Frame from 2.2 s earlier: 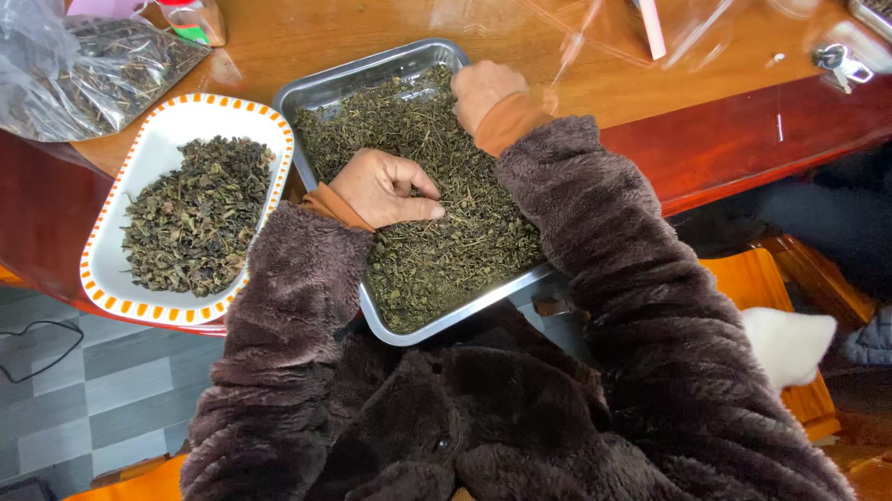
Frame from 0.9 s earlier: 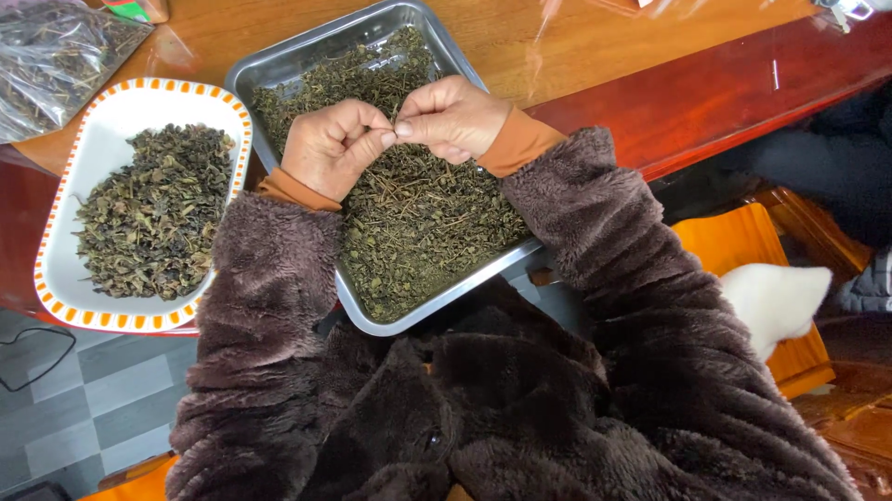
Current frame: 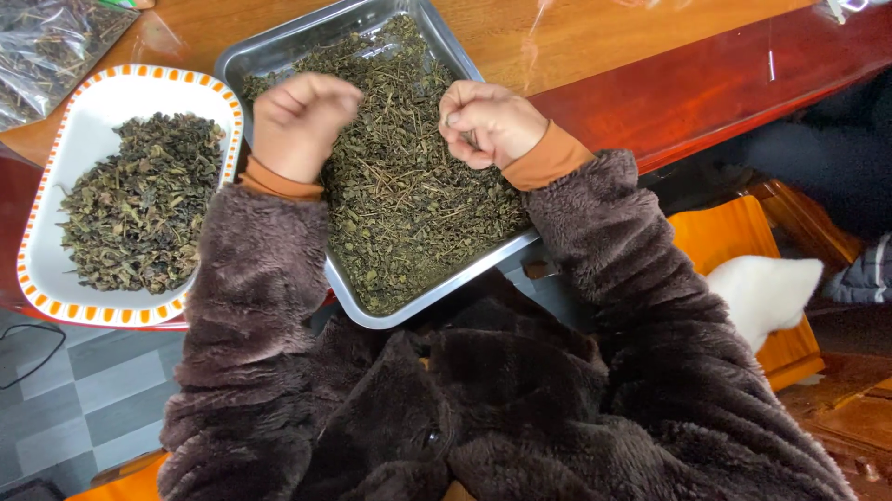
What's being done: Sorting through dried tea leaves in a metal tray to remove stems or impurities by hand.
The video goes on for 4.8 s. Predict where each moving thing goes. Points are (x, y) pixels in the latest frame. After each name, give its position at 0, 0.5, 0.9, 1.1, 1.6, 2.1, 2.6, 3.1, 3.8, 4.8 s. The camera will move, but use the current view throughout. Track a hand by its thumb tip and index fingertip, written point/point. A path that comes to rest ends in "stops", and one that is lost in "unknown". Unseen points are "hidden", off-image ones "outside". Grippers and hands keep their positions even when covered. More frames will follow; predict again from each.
metal tray of dried tea leaves: (381, 156) (381, 156) (381, 156) (381, 156) (381, 156) (381, 156) (388, 161) (400, 170) stops
left hand: (354, 95)/(361, 96) (405, 174)/(407, 172) (398, 170)/(409, 167) (397, 171)/(406, 167) (374, 132)/(383, 140) (312, 115)/(308, 101) (306, 112)/(299, 93) (305, 108)/(295, 92) (309, 105)/(302, 88) (312, 105)/(306, 91)
right hand: (450, 124)/(451, 123) (443, 137)/(436, 135) (428, 155)/(411, 162) (426, 171)/(415, 179) (441, 123)/(427, 129) (449, 147)/(444, 150) (487, 112)/(502, 135) (491, 117)/(474, 111) (419, 163)/(413, 158) (407, 131)/(431, 154)

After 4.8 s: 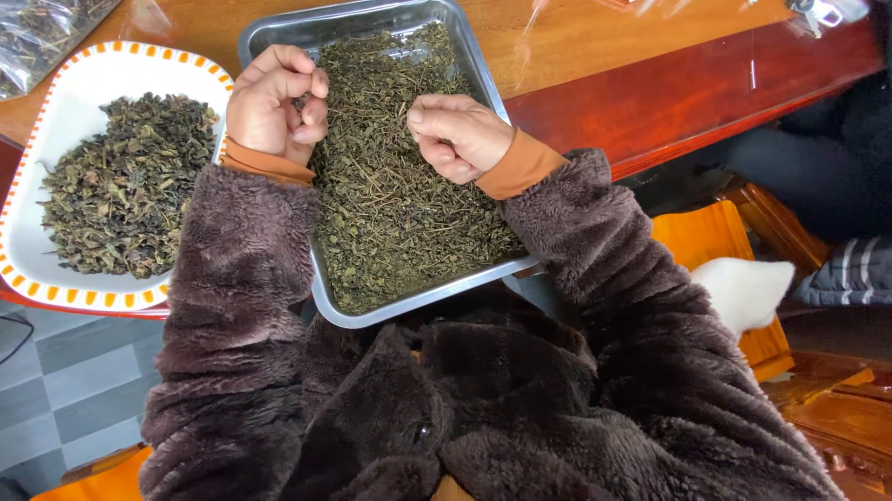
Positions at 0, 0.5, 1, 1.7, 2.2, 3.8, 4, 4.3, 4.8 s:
left hand: (310, 84)/(305, 70) (326, 81)/(324, 70) (339, 93)/(338, 80) (341, 93)/(340, 81) (343, 94)/(343, 83) (372, 98)/(377, 95) (372, 99)/(374, 92) (376, 96)/(380, 85) (173, 35)/(176, 34)
right hand: (406, 115)/(430, 139) (450, 129)/(440, 124) (435, 169)/(431, 161) (435, 173)/(442, 174) (433, 147)/(458, 164) outside (309, 47)/(240, 17) outside (399, 44)/(412, 42)

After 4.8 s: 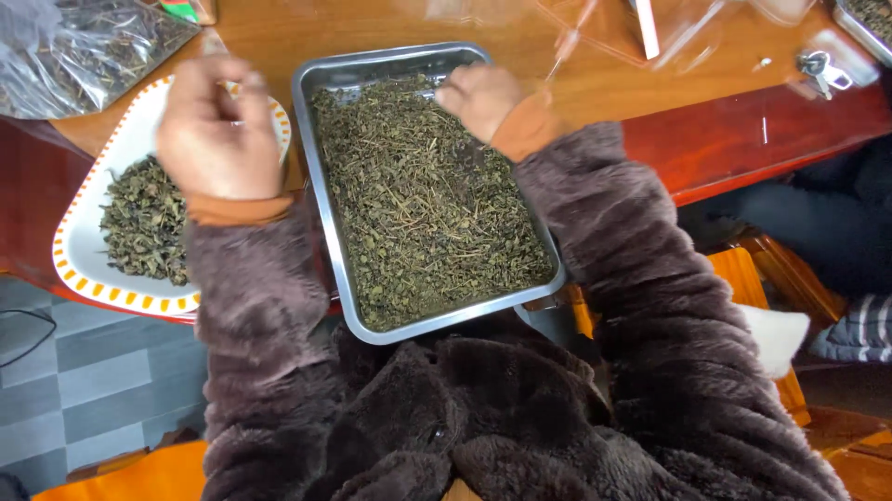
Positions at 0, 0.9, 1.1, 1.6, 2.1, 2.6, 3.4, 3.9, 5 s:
left hand: (244, 77)/(247, 76) (399, 134)/(394, 99) (392, 144)/(372, 104) (438, 175)/(453, 149) (435, 159)/(433, 159) (427, 213)/(431, 188) (423, 166)/(432, 154) (421, 163)/(426, 154) (363, 134)/(385, 110)
right hand: (436, 91)/(447, 89) (443, 147)/(440, 145) (462, 160)/(480, 139) (442, 186)/(442, 163) (459, 181)/(465, 184) (450, 210)/(448, 202) (476, 160)/(471, 161) (457, 174)/(464, 161) (460, 120)/(455, 118)

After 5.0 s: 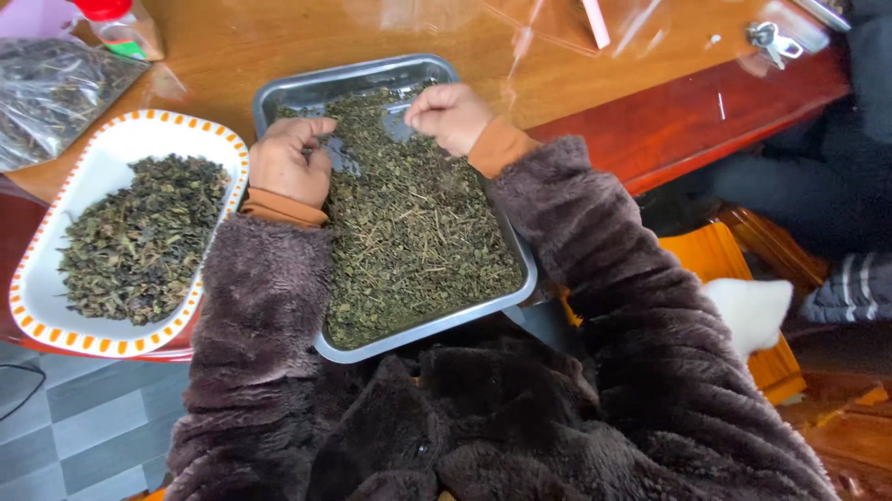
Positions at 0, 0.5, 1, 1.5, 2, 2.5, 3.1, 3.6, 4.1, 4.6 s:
left hand: (316, 152)/(334, 125) (333, 149)/(343, 131) (361, 160)/(358, 149) (375, 203)/(367, 177) (371, 204)/(363, 176) (375, 222)/(376, 184) (356, 163)/(371, 150) (367, 168)/(375, 154) (371, 187)/(380, 181) (392, 218)/(394, 208)
right hand: (412, 128)/(407, 126) (407, 151)/(411, 160) (391, 182)/(401, 166) (400, 190)/(403, 188) (407, 148)/(416, 163) (411, 138)/(420, 151) (424, 136)/(409, 143) (404, 187)/(398, 186) (399, 171)/(403, 181) (429, 153)/(430, 154)

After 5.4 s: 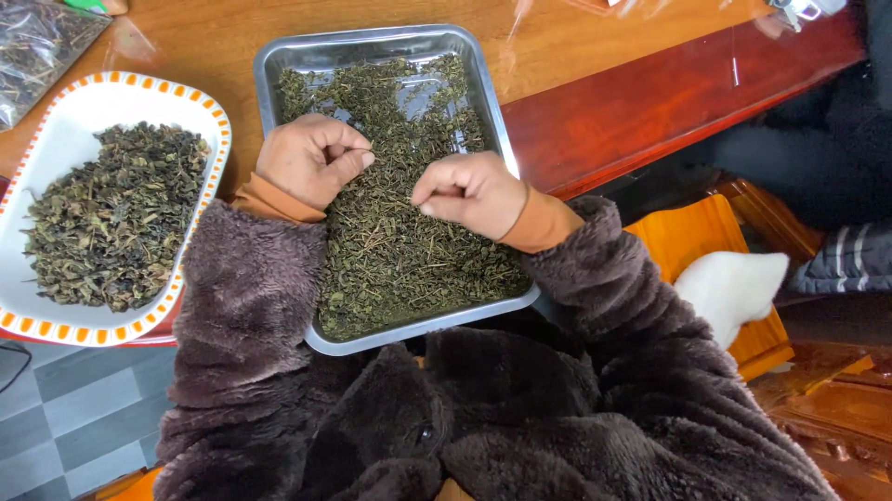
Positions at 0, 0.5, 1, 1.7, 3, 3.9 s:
left hand: (372, 156)/(371, 150) (384, 179)/(387, 171) (402, 258)/(404, 237) (371, 187)/(367, 182) (360, 175)/(361, 168) (376, 195)/(376, 187)
right hand: (415, 203)/(407, 202) (434, 170)/(427, 171) (448, 168)/(438, 164) (405, 233)/(399, 235) (380, 227)/(371, 228) (437, 183)/(438, 184)

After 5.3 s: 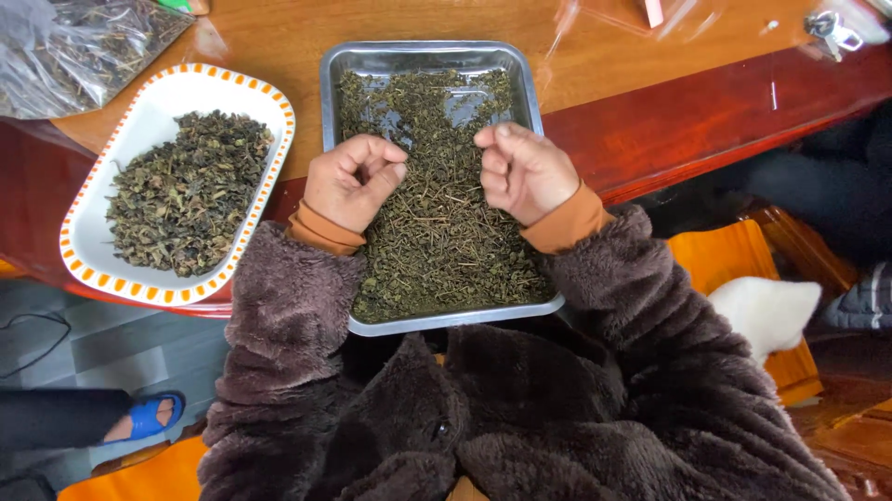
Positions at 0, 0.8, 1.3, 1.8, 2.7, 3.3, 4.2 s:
left hand: (404, 166)/(402, 156) (388, 149)/(388, 136) (407, 137)/(405, 113) (376, 91)/(394, 89) (323, 79)/outside outside outside/(39, 90)
right hand: (495, 131)/(477, 139) (426, 43)/(412, 74) (448, 119)/(454, 150) (430, 201)/(419, 173) (443, 200)/(438, 190) (468, 197)/(458, 168) (463, 225)/(449, 166)

